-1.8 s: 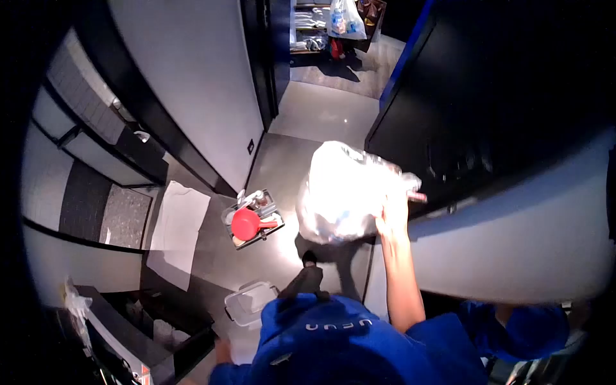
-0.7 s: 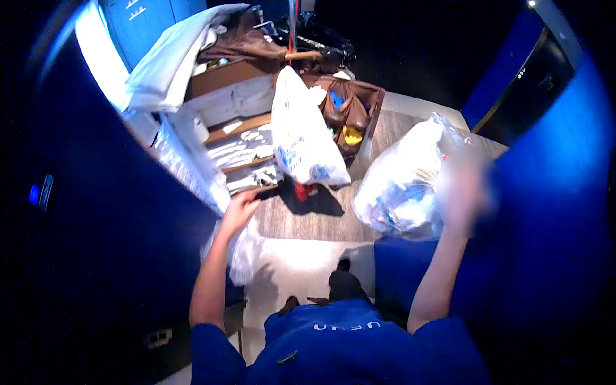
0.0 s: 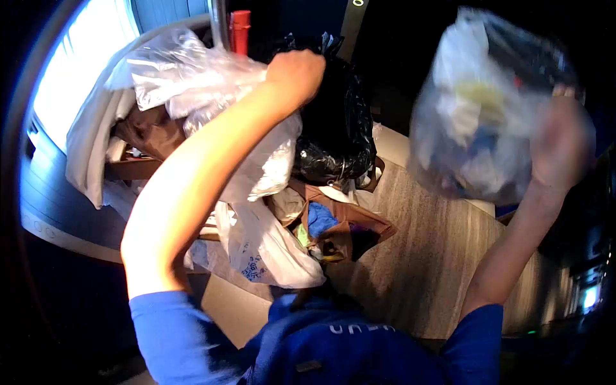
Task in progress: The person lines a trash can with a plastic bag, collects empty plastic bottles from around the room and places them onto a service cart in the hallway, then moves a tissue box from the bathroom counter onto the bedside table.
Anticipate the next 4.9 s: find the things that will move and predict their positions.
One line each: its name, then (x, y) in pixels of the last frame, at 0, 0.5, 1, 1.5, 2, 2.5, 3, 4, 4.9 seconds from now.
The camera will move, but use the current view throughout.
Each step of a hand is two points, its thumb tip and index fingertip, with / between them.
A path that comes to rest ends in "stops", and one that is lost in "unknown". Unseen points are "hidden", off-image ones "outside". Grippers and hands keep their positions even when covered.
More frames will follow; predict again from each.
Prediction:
full clear trash bag: (486, 111) (370, 18) (335, 77) hidden hidden hidden hidden hidden hidden
clear plastic bin liner: (245, 130) (291, 126) (314, 130) (325, 261) outside outside hidden hidden hidden
clear plastic bin liner: (178, 72) (222, 121) (248, 147) (251, 256) outside outside hidden hidden hidden
left hand: (313, 78)/(305, 76) (306, 92)/(301, 91) (318, 104)/(310, 105) (280, 237)/(283, 231) outside unknown
right hand: (551, 103)/(553, 89) outside (363, 80)/(354, 78) (370, 251)/(344, 222) outside outside unknown

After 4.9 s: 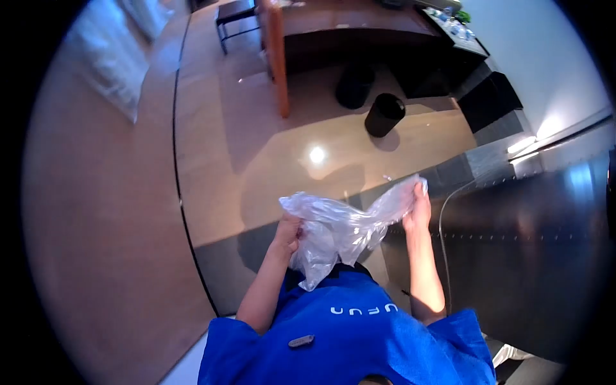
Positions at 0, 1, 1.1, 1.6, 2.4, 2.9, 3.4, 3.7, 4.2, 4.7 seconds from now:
clear plastic bin liner: (371, 219) (437, 38) (441, 37) (432, 27) (424, 2) outside (420, 4) (423, 8) stops
clear plastic bin liner: (313, 252) (384, 70) (394, 62) (345, 23) outside stops
left hand: (303, 205)/(307, 202) (410, 22)/(409, 26) (409, 12)/(410, 16) outside outside outside (423, 3)/(421, 3) (428, 11)/(426, 13) (420, 8)/(419, 10) (414, 8)/(414, 11)
right hand: (420, 182)/(415, 179) (462, 40)/(461, 42) (465, 37)/(463, 39) (445, 25)/(445, 26) outside (430, 3)/(428, 5) (429, 8)/(430, 11) (431, 11)/(431, 12) (433, 12)/(433, 12) (438, 10)/(438, 11)

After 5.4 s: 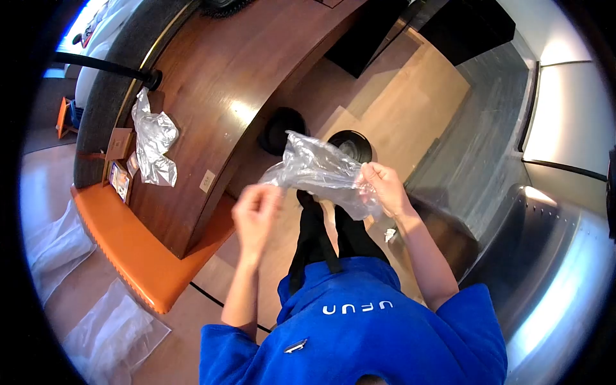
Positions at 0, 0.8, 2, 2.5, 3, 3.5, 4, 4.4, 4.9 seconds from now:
clear plastic bin liner: (322, 173) (354, 179) (361, 135) (351, 149) (354, 135) (351, 134) (351, 134) (351, 134) (350, 148)
black trash can outer shell: (282, 130) (282, 130) (282, 130) (282, 130) (282, 130) (282, 140) (329, 144) (353, 146) (354, 146)
left hand: (274, 191)/(275, 192) (293, 164)/(296, 170) (333, 154)/(336, 147) (324, 158)/(326, 163) (325, 122)/(328, 124) (311, 144)/(307, 140) (346, 156)/(347, 150) (353, 152)/(355, 151) (342, 162)/(341, 155)
right hand: (359, 175)/(358, 180) (425, 189)/(431, 186) (352, 144)/(354, 140) (373, 157)/(372, 159) (378, 125)/(377, 127) (379, 147)/(379, 148) (375, 174)/(374, 177) (372, 143)/(376, 142) (344, 144)/(343, 143)

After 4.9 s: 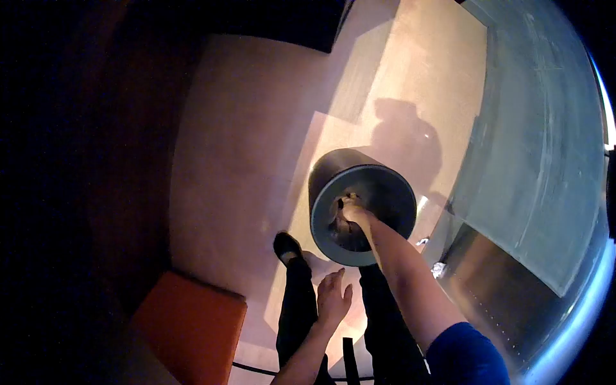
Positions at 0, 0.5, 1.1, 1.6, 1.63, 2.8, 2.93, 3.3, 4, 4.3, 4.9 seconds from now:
clear plastic bin liner: (354, 214) (345, 204) hidden hidden hidden hidden hidden hidden hidden hidden hidden
clear plastic bin liner: hidden hidden hidden hidden hidden (388, 350) (401, 343) (417, 340) outside outside hidden
black inner trash bucket: (361, 212) (346, 204) hidden hidden hidden hidden hidden hidden hidden hidden hidden
black trash can outer shell: (361, 209) (343, 202) hidden hidden hidden (221, 90) stops
small shiny wrapper: (423, 242) (423, 242) hidden hidden hidden (429, 244) (429, 251) (428, 269) outside hidden hidden
left hand: (349, 286)/(342, 270) (299, 366)/(290, 355) unknown
right hand: (341, 213)/(339, 206) (367, 235)/(367, 230) outside unknown

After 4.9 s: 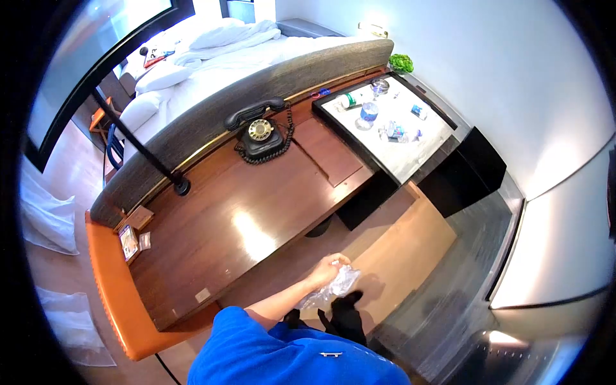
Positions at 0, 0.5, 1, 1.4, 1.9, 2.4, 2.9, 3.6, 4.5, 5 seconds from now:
clear plastic bin liner: (332, 286) (346, 177) (359, 94) (375, 85) (353, 93) (373, 82) (400, 114) (394, 210) outside outside
crumpled white tissue: hidden (439, 169) (422, 136) hidden hidden hidden hidden hidden hidden hidden
large blue-label plastic bottle: (398, 133) (398, 133) (400, 139) (424, 115) (430, 104) (441, 101) (443, 118) (440, 152) (243, 381) (155, 364)
small blue-label plastic bottle: (417, 111) (417, 111) (417, 111) (417, 111) (421, 120) (426, 123) (431, 125) hidden (221, 384) (140, 348)
purple-capped plastic bottle: (369, 112) (369, 112) (369, 112) (369, 112) (369, 112) (395, 85) (428, 123) (434, 174) outside outside
green-label plastic bottle: (347, 100) (347, 100) (347, 100) (347, 100) (364, 104) (392, 109) (413, 133) (417, 198) outside outside
left hand: (343, 263)/(346, 264) (355, 155)/(349, 164) (396, 86)/(383, 69) (406, 80)/(399, 73) (379, 93)/(372, 82) (402, 75)/(393, 79) (413, 100)/(414, 105) (432, 174)/(416, 167) outside outside
right hand: (391, 340)/(388, 340) (440, 151)/(438, 153) (414, 119)/(418, 128) (425, 90)/(429, 91) (419, 81)/(424, 80) (423, 89)/(426, 90) (417, 104)/(415, 107) (418, 158)/(411, 159) outside/(194, 377) (124, 348)/(127, 342)

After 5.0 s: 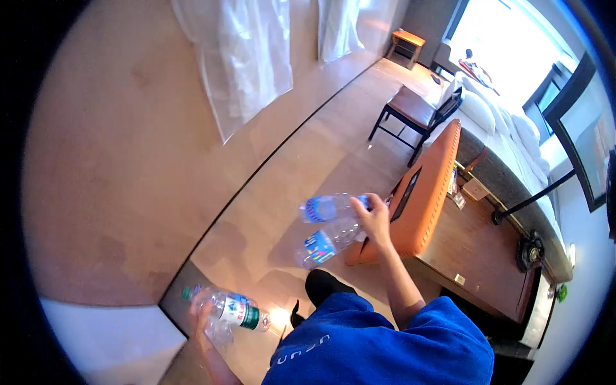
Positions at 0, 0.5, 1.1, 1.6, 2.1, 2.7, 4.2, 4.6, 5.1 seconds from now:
clear plastic bin liner: (219, 335) (244, 141) (341, 38) (369, 36) (389, 21) (398, 17) hidden hidden hidden
large blue-label plastic bottle: (327, 243) (308, 98) (348, 28) (378, 22) (420, 31) (433, 24) hidden (420, 12) (429, 8)
small blue-label plastic bottle: (327, 208) (312, 94) (346, 38) (378, 33) (430, 41) (435, 30) hidden hidden hidden
purple-capped plastic bottle: (217, 298) (311, 124) (368, 46) (389, 41) hidden hidden (421, 23) (419, 20) (419, 2)
green-label plastic bottle: (235, 311) (252, 150) (364, 64) (384, 56) (390, 31) (396, 26) (424, 24) (422, 23) (426, 13)
green-label plastic bottle: hidden hidden (406, 24) (406, 24) (406, 24) (406, 24) (411, 27) (414, 22) outside
left hand: (218, 305)/(207, 291) (254, 123)/(248, 124) (364, 54)/(365, 53) (390, 46)/(389, 47) (397, 20)/(393, 20) (402, 17)/(399, 18) (426, 21)/(421, 23) (425, 20)/(420, 22) (428, 8)/(423, 9)
right hand: (353, 200)/(360, 200) (326, 83)/(334, 86) (356, 29)/(360, 32) (387, 26)/(390, 28) (433, 32)/(435, 32) (441, 24)/(442, 26) (409, 27)/(412, 30) (414, 24)/(412, 24) (425, 0)/(422, 1)

